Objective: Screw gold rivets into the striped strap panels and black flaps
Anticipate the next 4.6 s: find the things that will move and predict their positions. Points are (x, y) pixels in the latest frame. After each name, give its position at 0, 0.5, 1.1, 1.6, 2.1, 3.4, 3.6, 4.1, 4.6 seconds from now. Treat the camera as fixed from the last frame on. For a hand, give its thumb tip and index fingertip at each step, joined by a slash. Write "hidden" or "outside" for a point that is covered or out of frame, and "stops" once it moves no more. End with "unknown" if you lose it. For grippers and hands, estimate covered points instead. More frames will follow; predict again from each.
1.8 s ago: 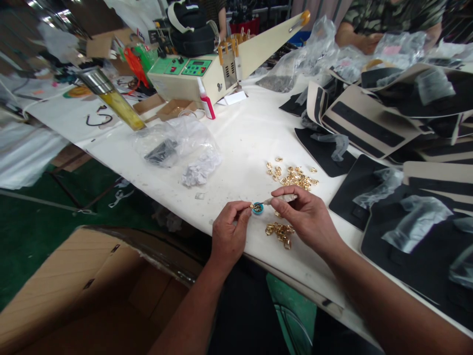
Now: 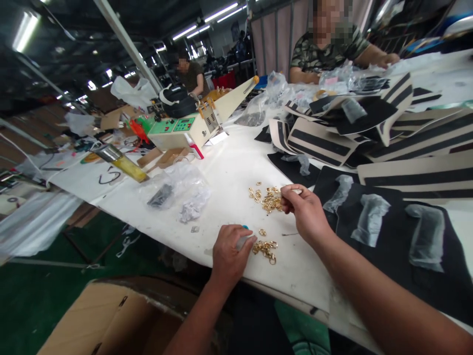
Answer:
thin pointed applicator tool: (287, 195) (291, 187) (291, 188) (263, 214) (255, 223) (283, 197) (293, 191) (288, 191) (268, 205)
gold rivet: hidden hidden (256, 195) (234, 227) (238, 232) (252, 239) hidden hidden hidden
gold rivet: hidden hidden hidden hidden hidden hidden hidden (251, 190) (234, 214)
left hand: (251, 235)/(251, 235) (259, 196)/(253, 203) (257, 195)/(257, 196) (233, 227)/(231, 225) (237, 236)/(236, 230) (251, 243)/(253, 236) (259, 233)/(260, 227) (250, 194)/(253, 192) (233, 215)/(233, 214)
right hand: (281, 189)/(283, 195) (287, 182)/(287, 188) (286, 183)/(286, 189) (257, 211)/(260, 214) (247, 225)/(251, 224) (279, 187)/(281, 198) (288, 181)/(288, 193) (285, 180)/(285, 193) (263, 203)/(264, 204)

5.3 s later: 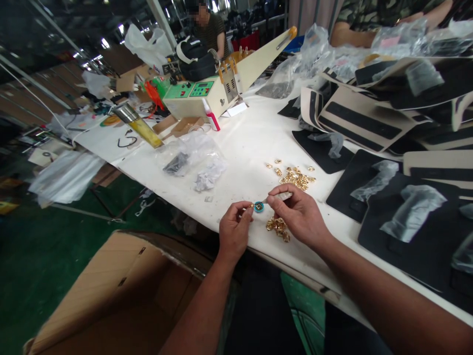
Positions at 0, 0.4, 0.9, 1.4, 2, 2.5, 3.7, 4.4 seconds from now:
thin pointed applicator tool: (278, 197) (281, 198) (284, 196) (362, 170) (466, 120) (412, 135) (272, 207) (274, 208)
gold rivet: (252, 206) (253, 205) (258, 208) (264, 210) hidden hidden hidden hidden
gold rivet: hidden hidden hidden hidden hidden (270, 164) (257, 209) (256, 210)
left hand: (252, 208)/(251, 207) (253, 208)/(252, 206) (255, 211)/(256, 209) (263, 213)/(265, 212) (271, 161)/(267, 162) (272, 165)/(268, 164) (255, 213)/(256, 209) (255, 213)/(256, 212)
right hand: (267, 198)/(270, 198) (267, 200)/(270, 199) (265, 196)/(273, 205) (301, 169)/(299, 179) (331, 147)/(324, 163) (319, 156)/(314, 169) (265, 203)/(266, 205) (266, 208)/(263, 207)

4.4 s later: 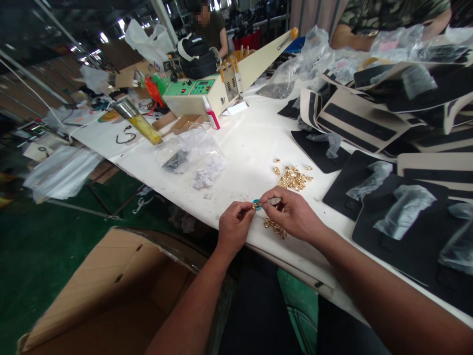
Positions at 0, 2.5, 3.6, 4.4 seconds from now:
thin pointed applicator tool: (271, 201) hidden (233, 181) (233, 181)
gold rivet: (254, 207) hidden outside hidden
black flap with striped beige back: (406, 219) (406, 219) (411, 220) (461, 338)

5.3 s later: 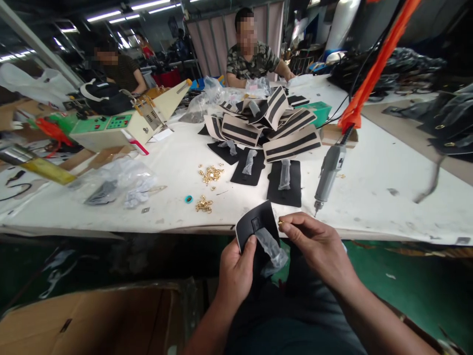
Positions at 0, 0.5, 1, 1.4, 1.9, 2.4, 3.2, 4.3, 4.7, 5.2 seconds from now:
gold rivet: (280, 223) (271, 227) (271, 231) (273, 231) hidden hidden hidden hidden hidden hidden
black flap with striped beige back: (263, 242) (268, 234) (268, 239) (271, 239) (276, 244) (280, 272) (278, 254) (277, 252) (276, 243) (273, 239)
left hand: (254, 235)/(258, 244) (265, 242)/(269, 239) (268, 251)/(274, 231) (269, 254)/(274, 232) (282, 265)/(265, 231) (264, 237)/(257, 227) (274, 219)/(269, 206) (271, 216)/(273, 210) (270, 215)/(270, 209) (270, 214)/(269, 209)
right hand: (281, 227)/(279, 226) (276, 229)/(274, 230) (277, 234)/(273, 234) (279, 234)/(279, 238) (269, 258)/(272, 237) (284, 236)/(280, 247) (280, 218)/(284, 225) (279, 215)/(282, 218) (300, 204)/(300, 201) (347, 179)/(344, 178)

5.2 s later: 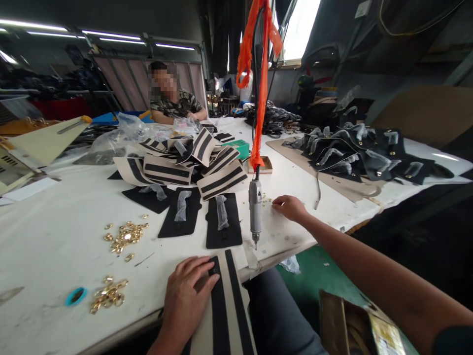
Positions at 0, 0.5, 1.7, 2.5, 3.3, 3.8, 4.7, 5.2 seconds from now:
black flap with striped beige back: (220, 314) (221, 305) (223, 306) (227, 338) (231, 344) (227, 334) (231, 334) (231, 337)
gray electric screwdriver: (255, 208) (255, 208) (255, 208) (255, 208) (255, 208) (255, 208) (259, 208) (231, 228)
left hand: (215, 274)/(213, 266) (216, 273)/(214, 265) (216, 274)/(213, 265) (218, 279)/(217, 271) (219, 281)/(216, 272) (214, 278)/(214, 267) (219, 281)/(217, 272) (221, 281)/(217, 271)
right hand: (275, 206)/(274, 206) (276, 200)/(274, 202) (278, 203)/(275, 205) (280, 203)/(281, 204) (219, 273)/(220, 278) (218, 271)/(219, 271) (252, 216)/(258, 209) (200, 248)/(216, 252)

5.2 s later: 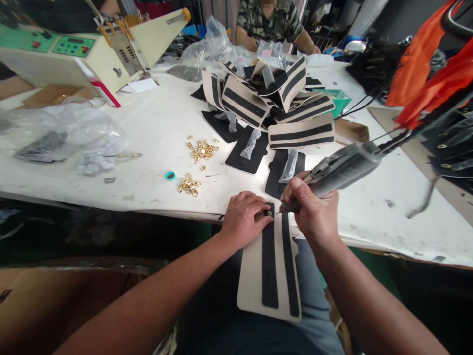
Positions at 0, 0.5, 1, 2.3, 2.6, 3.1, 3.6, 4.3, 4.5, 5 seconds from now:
black flap with striped beige back: (269, 258) (269, 261) (269, 262) (266, 259) (270, 252) (270, 251) (264, 270) (205, 288) (201, 287) (206, 280)
gray electric screwdriver: (333, 175) (318, 178) (313, 180) (307, 178) (343, 177) (330, 181) stops
gold rivet: (202, 168) (202, 168) (202, 168) (202, 168) (202, 168) (202, 168) (202, 168) (202, 168) (202, 170) (220, 178)
left hand: (271, 218)/(271, 209) (271, 218)/(270, 209) (270, 218)/(270, 210) (270, 218)/(271, 210) (272, 218)/(272, 211) (273, 218)/(273, 211) (201, 252)/(236, 230) (189, 259)/(201, 248) (187, 256)/(199, 248) (187, 252)/(196, 238)
right hand: (291, 179)/(296, 191) (277, 182)/(283, 194) (273, 187)/(280, 197) (275, 186)/(278, 198) (332, 174)/(315, 185) (323, 253)/(328, 232) (285, 300)/(269, 291) (201, 176)/(199, 173) (200, 172)/(199, 172) (221, 180)/(220, 179)

